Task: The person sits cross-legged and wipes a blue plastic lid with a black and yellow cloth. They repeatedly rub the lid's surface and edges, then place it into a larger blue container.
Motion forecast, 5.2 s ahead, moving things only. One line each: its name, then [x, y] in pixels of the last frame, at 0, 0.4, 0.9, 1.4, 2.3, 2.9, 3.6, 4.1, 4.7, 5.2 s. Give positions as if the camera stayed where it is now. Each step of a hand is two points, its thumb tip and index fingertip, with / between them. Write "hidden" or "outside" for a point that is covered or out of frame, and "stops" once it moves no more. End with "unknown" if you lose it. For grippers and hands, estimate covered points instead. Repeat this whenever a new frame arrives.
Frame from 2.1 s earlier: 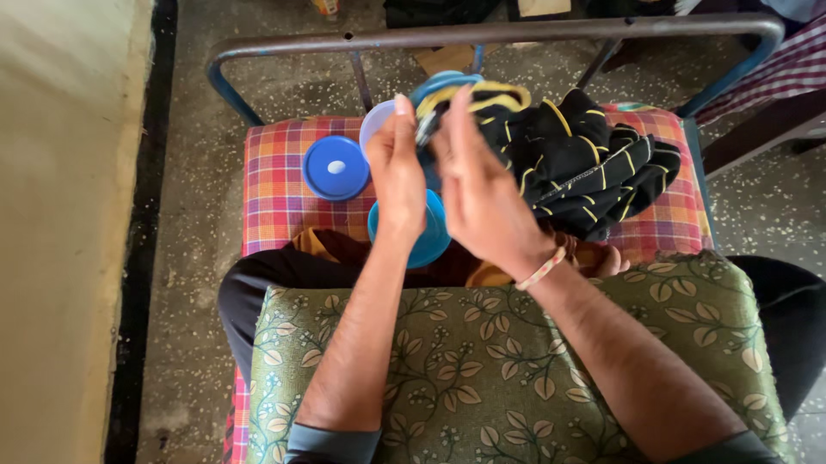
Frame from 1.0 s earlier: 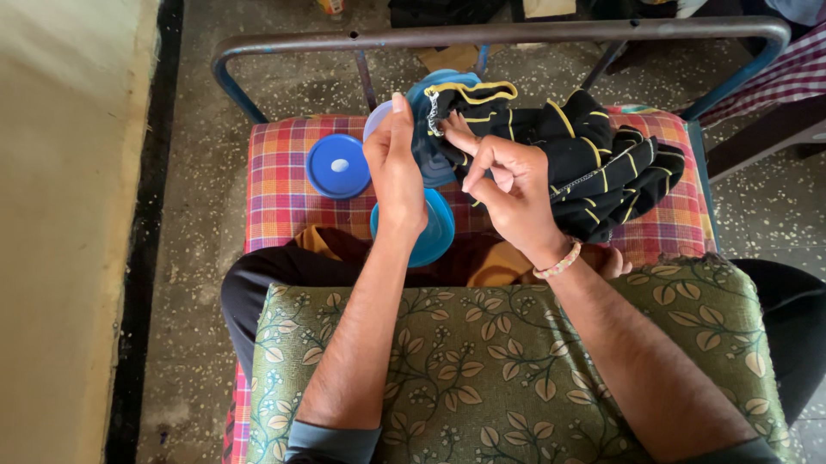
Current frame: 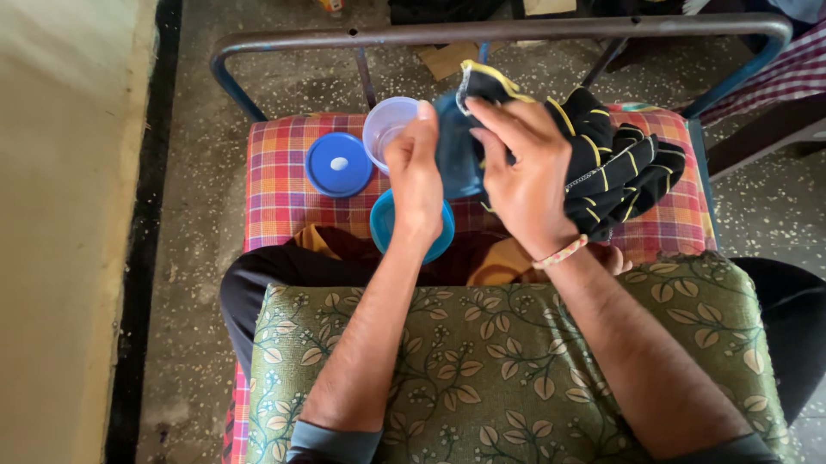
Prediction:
translucent blue square plastic lid: [460, 143] [459, 129] [460, 131] [454, 132] [466, 91] [487, 119] [493, 125] [483, 136] [474, 134] [472, 132]
left hand: [423, 107]/[429, 153] [414, 108]/[437, 143] [406, 108]/[433, 146] [394, 101]/[420, 136] [451, 126]/[424, 91] [454, 115]/[457, 117] [456, 116]/[456, 118] [453, 115]/[451, 117] [433, 107]/[435, 112] [430, 108]/[431, 118]
right hand: [482, 132]/[474, 99] [458, 142]/[447, 120] [444, 153]/[430, 123] [438, 158]/[418, 122] [514, 104]/[514, 90] [470, 127]/[518, 99] [470, 128]/[522, 105] [479, 144]/[506, 125] [469, 155]/[499, 116] [476, 152]/[497, 104]

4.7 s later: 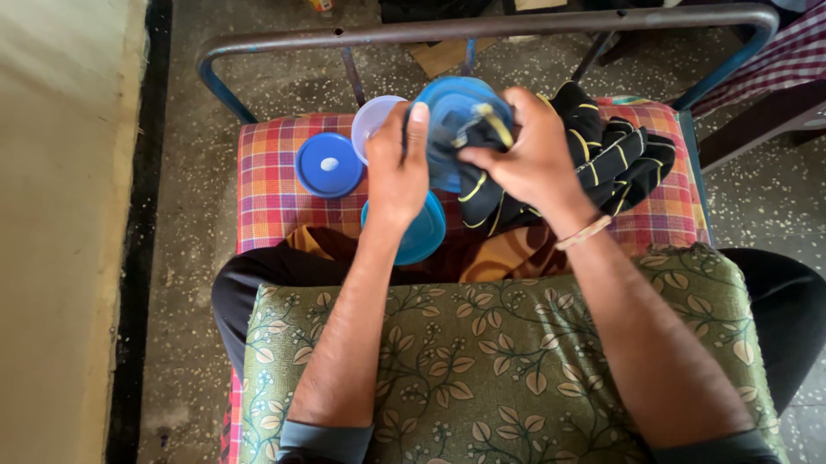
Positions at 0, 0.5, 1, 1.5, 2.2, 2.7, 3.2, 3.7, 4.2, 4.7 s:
translucent blue square plastic lid: [462, 133] [460, 131] [476, 138] [477, 137] [472, 135] [463, 129] [482, 136] [486, 129] [485, 131] [484, 135]
left hand: [420, 107]/[423, 111] [418, 108]/[420, 117] [436, 118]/[440, 122] [434, 117]/[440, 125] [424, 114]/[431, 130] [416, 110]/[426, 125] [440, 130]/[460, 134] [442, 124]/[455, 133] stops
right hand: [459, 154]/[487, 114] [464, 151]/[484, 102] [463, 133]/[503, 123] [461, 126]/[500, 120] [457, 136]/[496, 110] [475, 139]/[480, 80] [481, 109]/[520, 90] [471, 136]/[512, 80] [461, 160]/[509, 85] [480, 114]/[505, 75]

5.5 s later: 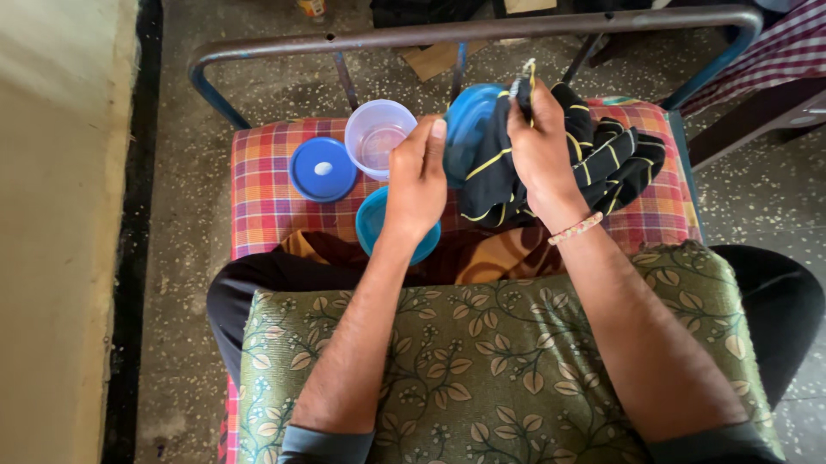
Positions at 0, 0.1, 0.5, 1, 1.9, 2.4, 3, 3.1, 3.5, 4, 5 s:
translucent blue square plastic lid: [480, 137] [483, 138] [471, 140] [446, 163] [446, 167] [439, 161] [435, 157] [444, 161] [435, 156] [419, 143] [429, 144]
left hand: [442, 123]/[449, 126] [442, 125]/[447, 127] [430, 116]/[441, 122] [427, 113]/[429, 105] [437, 115]/[443, 108] [426, 110]/[433, 104] [409, 105]/[420, 98] [417, 109]/[425, 102] [403, 105]/[413, 100] [368, 102]/[382, 90] [375, 113]/[390, 104]
right hand: [508, 100]/[503, 93] [502, 106]/[502, 96] [511, 105]/[496, 96] [469, 132]/[461, 122] [466, 138]/[478, 131] [472, 144]/[466, 124] [485, 149]/[463, 115] [469, 122]/[465, 111] [473, 148]/[454, 111] [455, 160]/[447, 98] [473, 112]/[473, 103]

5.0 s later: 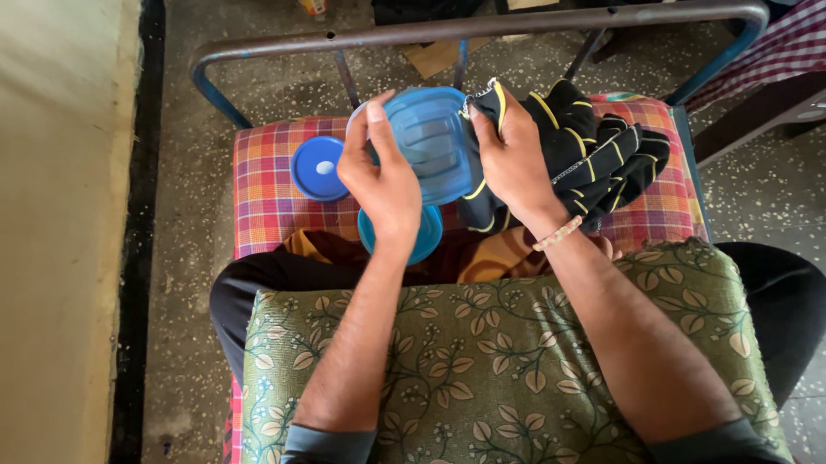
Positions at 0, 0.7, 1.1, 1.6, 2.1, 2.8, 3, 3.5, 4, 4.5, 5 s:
translucent blue square plastic lid: [427, 144] [422, 143] [433, 149] [434, 149] [436, 148] [452, 156] [459, 161] [457, 161] [456, 161] [454, 161] [451, 155]
left hand: [373, 113]/[388, 105] [370, 107]/[384, 97] [386, 109]/[398, 100] [390, 109]/[402, 99] [391, 111]/[408, 98] [417, 114]/[433, 104] [414, 123]/[439, 110] [412, 125]/[436, 109] [402, 122]/[440, 112] [398, 122]/[436, 112] [388, 116]/[430, 106]
right hand: [472, 112]/[472, 103] [460, 148]/[461, 124] [469, 118]/[461, 116] [468, 114]/[466, 132] [467, 121]/[461, 126] [459, 125]/[463, 127] [449, 136]/[465, 132] [451, 132]/[466, 132] [475, 106]/[476, 128] [467, 115]/[467, 129] [429, 177]/[458, 105]

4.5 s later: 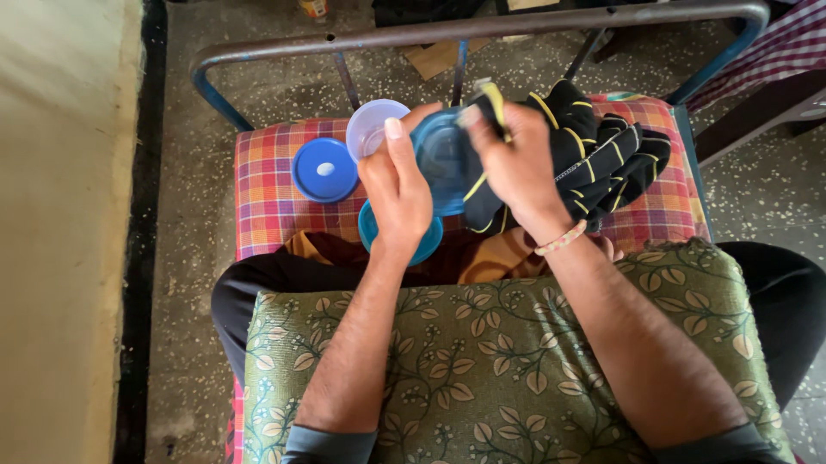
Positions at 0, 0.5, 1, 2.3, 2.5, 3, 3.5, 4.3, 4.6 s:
translucent blue square plastic lid: [452, 160] [449, 154] [445, 158] [430, 144] [440, 152] [437, 151] [434, 147] [426, 145] [428, 143]
left hand: [395, 122]/[433, 111] [385, 115]/[427, 105] [375, 113]/[431, 106] [366, 99]/[378, 151] [388, 104]/[399, 150] [376, 107]/[404, 143] [368, 102]/[386, 151] [360, 113]/[399, 132] [357, 122]/[389, 125]
right hand: [464, 114]/[465, 128] [427, 176]/[455, 104] [466, 108]/[466, 108] [426, 162]/[442, 89] [487, 96]/[485, 107] [475, 104]/[482, 107] [458, 120]/[461, 104] [448, 129]/[453, 96] [426, 189]/[445, 93]

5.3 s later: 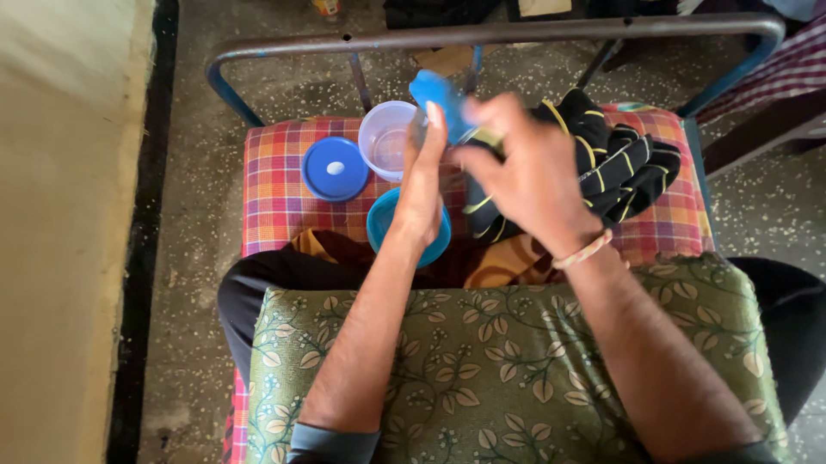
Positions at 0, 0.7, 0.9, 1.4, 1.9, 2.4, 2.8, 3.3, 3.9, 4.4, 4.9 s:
translucent blue square plastic lid: [441, 122] [456, 156] [451, 145] [470, 144] [464, 163] [458, 173] [450, 170] [466, 178] [467, 194] [475, 190] [468, 192]
left hand: [428, 113]/[428, 104] [415, 118]/[422, 119] [400, 118]/[401, 107] [423, 120]/[447, 110] [421, 115]/[439, 135] [407, 111]/[436, 127] [394, 109]/[434, 132] [418, 110]/[451, 128] [433, 117]/[455, 156] [439, 117]/[463, 140] [443, 119]/[458, 153]
right hand: [459, 152]/[479, 110] [533, 99]/[542, 133] [664, 36]/[653, 90] [444, 159]/[459, 98] [462, 146]/[460, 124] [480, 127]/[485, 106] [462, 144]/[466, 117] [487, 137]/[484, 126] [472, 152]/[469, 147] [507, 141]/[510, 134] [475, 151]/[474, 146]

